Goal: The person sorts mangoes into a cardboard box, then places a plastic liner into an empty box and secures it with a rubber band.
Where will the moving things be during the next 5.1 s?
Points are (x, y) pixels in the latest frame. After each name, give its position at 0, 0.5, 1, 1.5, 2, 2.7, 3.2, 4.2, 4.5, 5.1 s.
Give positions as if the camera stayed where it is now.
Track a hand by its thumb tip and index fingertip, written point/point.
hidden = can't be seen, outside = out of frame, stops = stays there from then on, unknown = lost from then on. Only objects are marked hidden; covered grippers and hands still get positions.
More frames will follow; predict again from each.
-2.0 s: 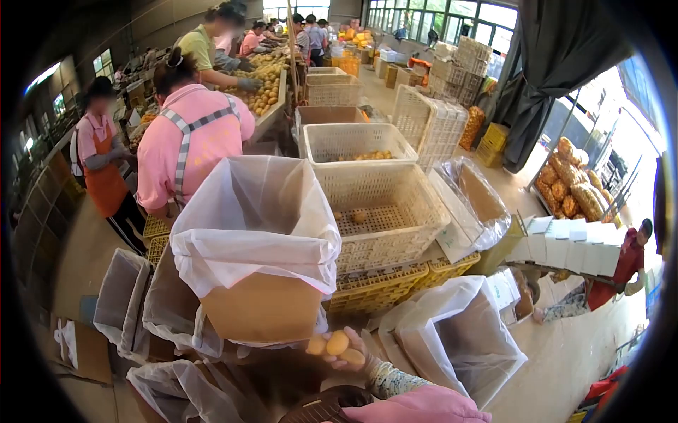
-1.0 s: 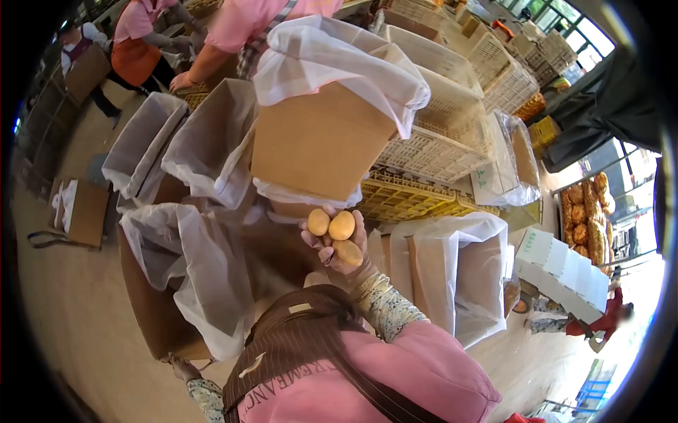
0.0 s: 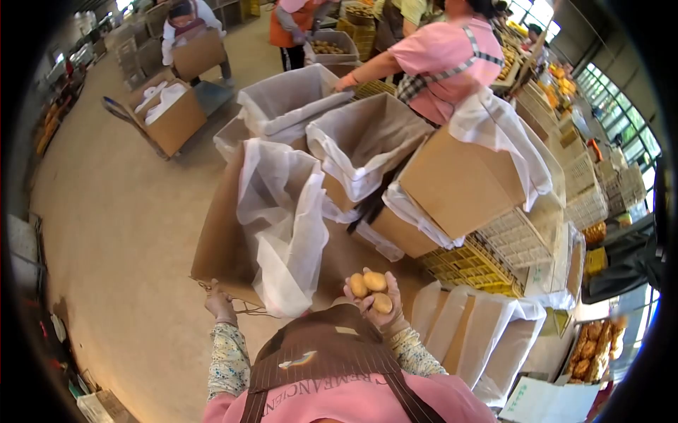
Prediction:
bunch of small yellow mangoes: (372, 290) (323, 239) (206, 270) (223, 305) (344, 359) outside outside outside outside (522, 418)
long tan rubber band: (225, 297) (224, 307) (180, 288) (194, 304) (289, 349) hidden hidden hidden outside (428, 409)
white carton with clear plastic lining: (473, 422) (473, 422) (473, 422) (473, 422) (473, 422) (473, 422) (473, 422) (489, 415) (499, 413) (537, 376)
left hand: (216, 281)/(218, 282) (204, 295)/(211, 292) (194, 290)/(212, 290) (224, 313)/(229, 319) (293, 347)/(297, 358) (384, 344)/(384, 353) (453, 395)/(447, 402) outside outside (423, 407)/(427, 410)
right hand: (392, 272)/(370, 270) (345, 219)/(314, 220) (214, 262)/(207, 246) (220, 303)/(227, 285) (371, 357)/(351, 343) outside outside (484, 420)/(480, 419) outside (525, 409)/(523, 406)

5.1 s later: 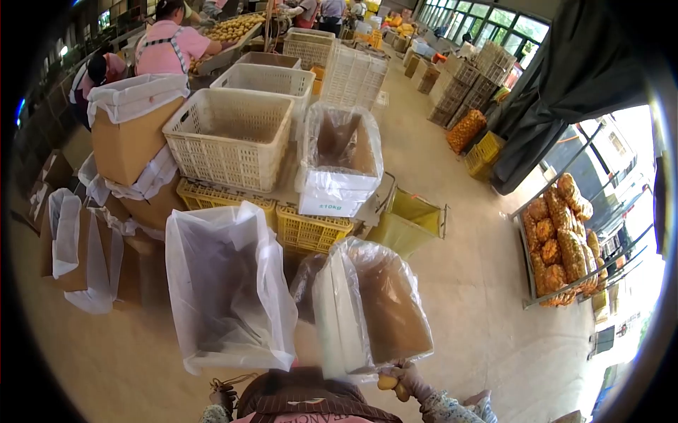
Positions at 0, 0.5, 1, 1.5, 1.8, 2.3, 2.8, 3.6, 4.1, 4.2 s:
bunch of small yellow mangoes: (393, 385) (344, 322) (305, 267) (167, 335) (120, 356) (89, 316) (76, 280) (69, 233) (74, 221) (76, 223)
long tan rubber band: (226, 385) (201, 385) (197, 383) (148, 374) (115, 360) (77, 316) (63, 278) (62, 252) (63, 230) (63, 228)
white carton with clear plastic lining: (372, 309) (333, 284) stops
left hand: (216, 382)/(223, 386) (187, 379)/(200, 375) (174, 381)/(184, 374) (140, 372)/(157, 369) (114, 362)/(134, 363) (82, 317)/(90, 310) (66, 278)/(75, 274) (59, 252)/(71, 261) (66, 238)/(72, 235) (68, 237)/(72, 231)
right hand: (383, 370)/(384, 364) (351, 305)/(337, 306) (325, 252)/(299, 250) (177, 352)/(166, 323) (130, 378)/(115, 353) (89, 311)/(86, 305) (76, 285)/(78, 276) (67, 229)/(72, 221) (73, 214)/(79, 210) (78, 216)/(81, 215)

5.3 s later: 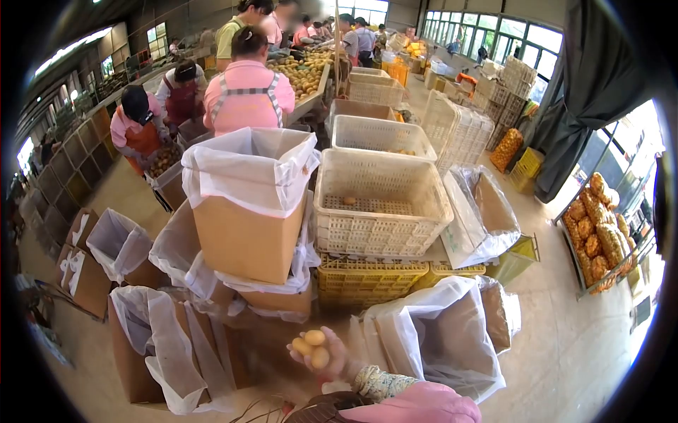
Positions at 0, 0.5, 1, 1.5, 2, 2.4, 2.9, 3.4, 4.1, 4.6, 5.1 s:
bunch of small yellow mangoes: hidden hidden hidden outside (199, 407) (182, 409) (189, 414) outside (311, 297) hidden hidden
long tan rubber band: hidden hidden hidden outside (131, 389) (163, 406) (144, 414) (135, 414) (144, 412) (146, 414) (132, 402)
white translucent liner: (162, 343) (162, 343) (162, 343) (162, 343) (162, 343) (167, 341) (158, 353) (155, 359) (171, 352) (170, 353) (158, 354)

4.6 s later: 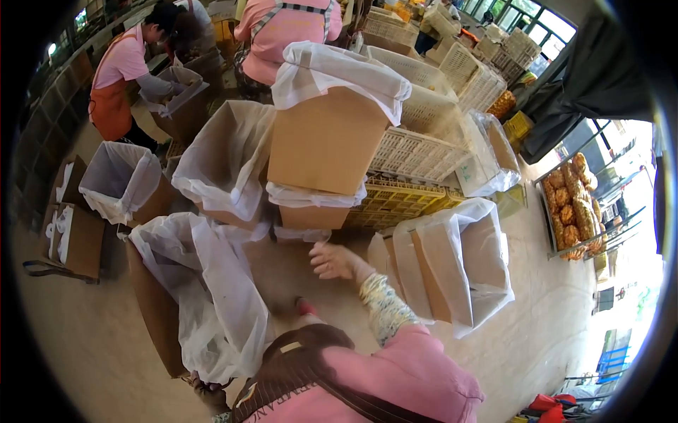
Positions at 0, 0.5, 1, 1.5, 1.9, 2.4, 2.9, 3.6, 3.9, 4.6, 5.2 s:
long tan rubber band: (197, 383) (183, 374) (179, 362) (178, 384) (151, 389) (172, 383) (169, 379) (166, 381) (177, 383) (177, 386) (183, 387)
white translucent liner: (206, 294) (205, 294) (194, 295) (196, 304) (197, 311) (203, 303) (196, 305) (179, 299) (181, 297) (198, 293) (203, 287)
left hand: (204, 378)/(197, 368) (194, 373)/(197, 374) (181, 362)/(195, 357) (155, 363)/(162, 351) (157, 391)/(165, 390) (170, 378)/(175, 374) (173, 373)/(174, 367) (168, 373)/(171, 372) (180, 378)/(179, 374) (185, 379)/(186, 374) (191, 381)/(190, 376)
right hand: (321, 246)/(313, 253) (230, 378)/(235, 387) (241, 355)/(227, 353) (256, 362)/(249, 352) (266, 361)/(263, 351) (307, 341)/(307, 338) (138, 280)/(153, 283) (104, 266)/(115, 266) (132, 245)/(141, 246) (175, 282)/(175, 268) (181, 272)/(184, 269)

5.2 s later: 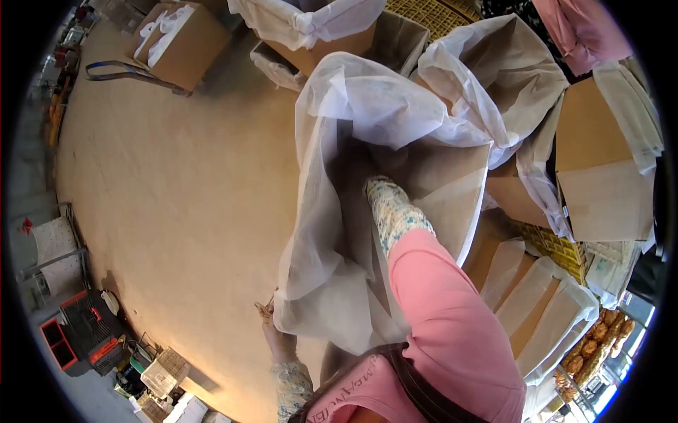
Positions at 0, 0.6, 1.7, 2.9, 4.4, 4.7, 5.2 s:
long tan rubber band: (265, 310) (264, 309) (261, 290) (199, 384) (349, 245) (420, 145) (386, 247)
white translucent liner: (376, 201) (378, 207) (368, 218) stops
left hand: (282, 308)/(282, 298) (279, 310)/(278, 299) (272, 293)/(276, 284) (184, 406)/(200, 367) (207, 193)/(220, 186) (276, 85)/(294, 77) (258, 212)/(268, 213)
right hand: (346, 156)/(352, 154) (311, 245)/(309, 239) (457, 310)/(452, 310) (220, 395)/(222, 387) (560, 183)/(548, 160) (532, 142)/(523, 125) (471, 276)/(461, 262)

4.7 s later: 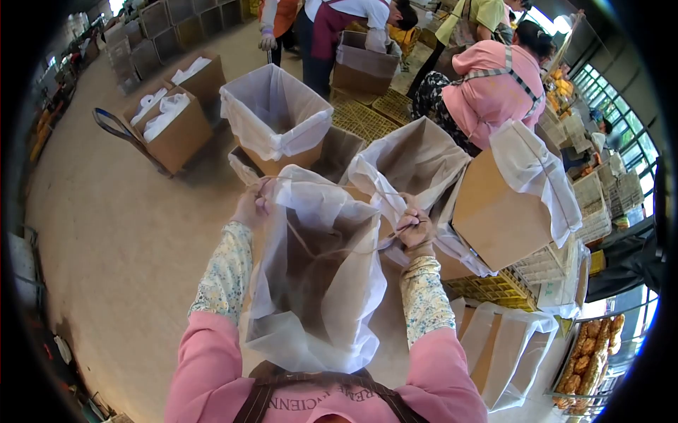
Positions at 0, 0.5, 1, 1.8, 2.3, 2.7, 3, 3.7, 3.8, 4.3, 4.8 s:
long tan rubber band: (339, 220) (324, 284) (294, 363) (287, 366) (282, 364) (280, 363) (283, 359) hidden hidden hidden hidden
brown cardboard box: (316, 266) (316, 266) (316, 266) (316, 266) (316, 266) (316, 266) (316, 266) (316, 273) (315, 272) (332, 268) (323, 288)
white translucent liner: (316, 266) (316, 266) (316, 266) (316, 266) (316, 266) (316, 266) (316, 266) (316, 273) (315, 272) (337, 265) (341, 262)
left hand: (259, 184)/(269, 180) (241, 261)/(247, 263) (236, 346)/(233, 351) (241, 346)/(239, 342) (244, 351)/(251, 336) (249, 352)/(249, 343) (249, 341)/(249, 342) (241, 336)/(247, 342) (235, 335)/(243, 331) (284, 335)/(279, 330) (288, 331)/(284, 329)
right hand: (415, 206)/(409, 198) (390, 302)/(381, 295) (351, 365)/(348, 364) (339, 371)/(342, 348) (345, 367)/(354, 345) (345, 363)/(350, 349) (340, 358)/(347, 344) (374, 342)/(380, 334) (317, 348)/(324, 331) (290, 353)/(297, 348) (281, 341)/(290, 337)

